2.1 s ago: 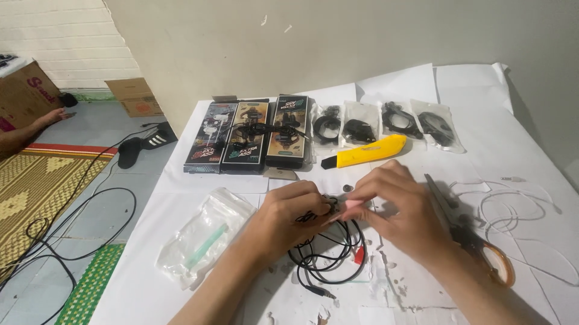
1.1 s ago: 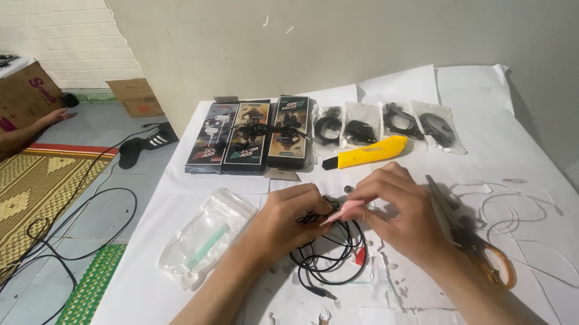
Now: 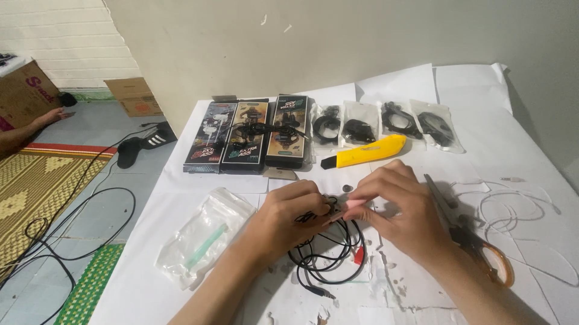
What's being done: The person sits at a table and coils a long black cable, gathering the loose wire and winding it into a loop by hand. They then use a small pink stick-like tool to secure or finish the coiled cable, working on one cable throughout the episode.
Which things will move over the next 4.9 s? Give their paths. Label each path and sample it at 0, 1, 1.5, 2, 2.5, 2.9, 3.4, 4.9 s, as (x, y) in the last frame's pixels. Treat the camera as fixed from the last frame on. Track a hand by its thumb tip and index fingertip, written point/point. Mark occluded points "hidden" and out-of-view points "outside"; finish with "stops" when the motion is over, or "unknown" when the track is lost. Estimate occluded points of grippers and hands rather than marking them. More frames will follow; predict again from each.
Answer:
small pink stick tool: (355, 204) (353, 202) (353, 201) (353, 201) (353, 202) (351, 202) (351, 204) (363, 192)
left hand: (332, 215)/(321, 216) (333, 214)/(318, 218) (334, 217)/(318, 221) (330, 214)/(319, 217) (334, 214)/(320, 218) (335, 214)/(320, 221) (335, 214)/(320, 223) (333, 211)/(326, 196)
right hand: (345, 212)/(350, 204) (343, 210)/(348, 202) (345, 210)/(349, 201) (344, 212)/(347, 202) (342, 208)/(346, 201) (340, 209)/(345, 203) (342, 209)/(345, 204) (361, 193)/(359, 195)

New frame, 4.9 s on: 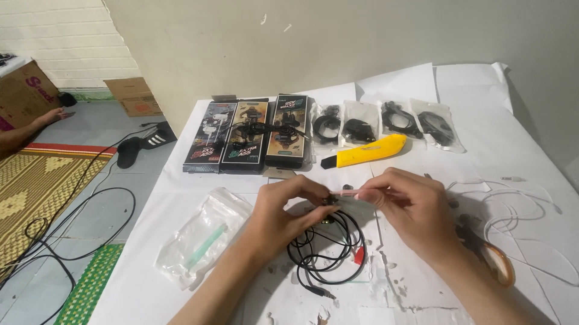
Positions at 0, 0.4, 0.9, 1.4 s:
small pink stick tool: (364, 192) (357, 198) (353, 200) (350, 199)
right hand: (362, 193)/(360, 195) (342, 205)/(341, 196) (346, 204)/(342, 197) (345, 200)/(340, 196)

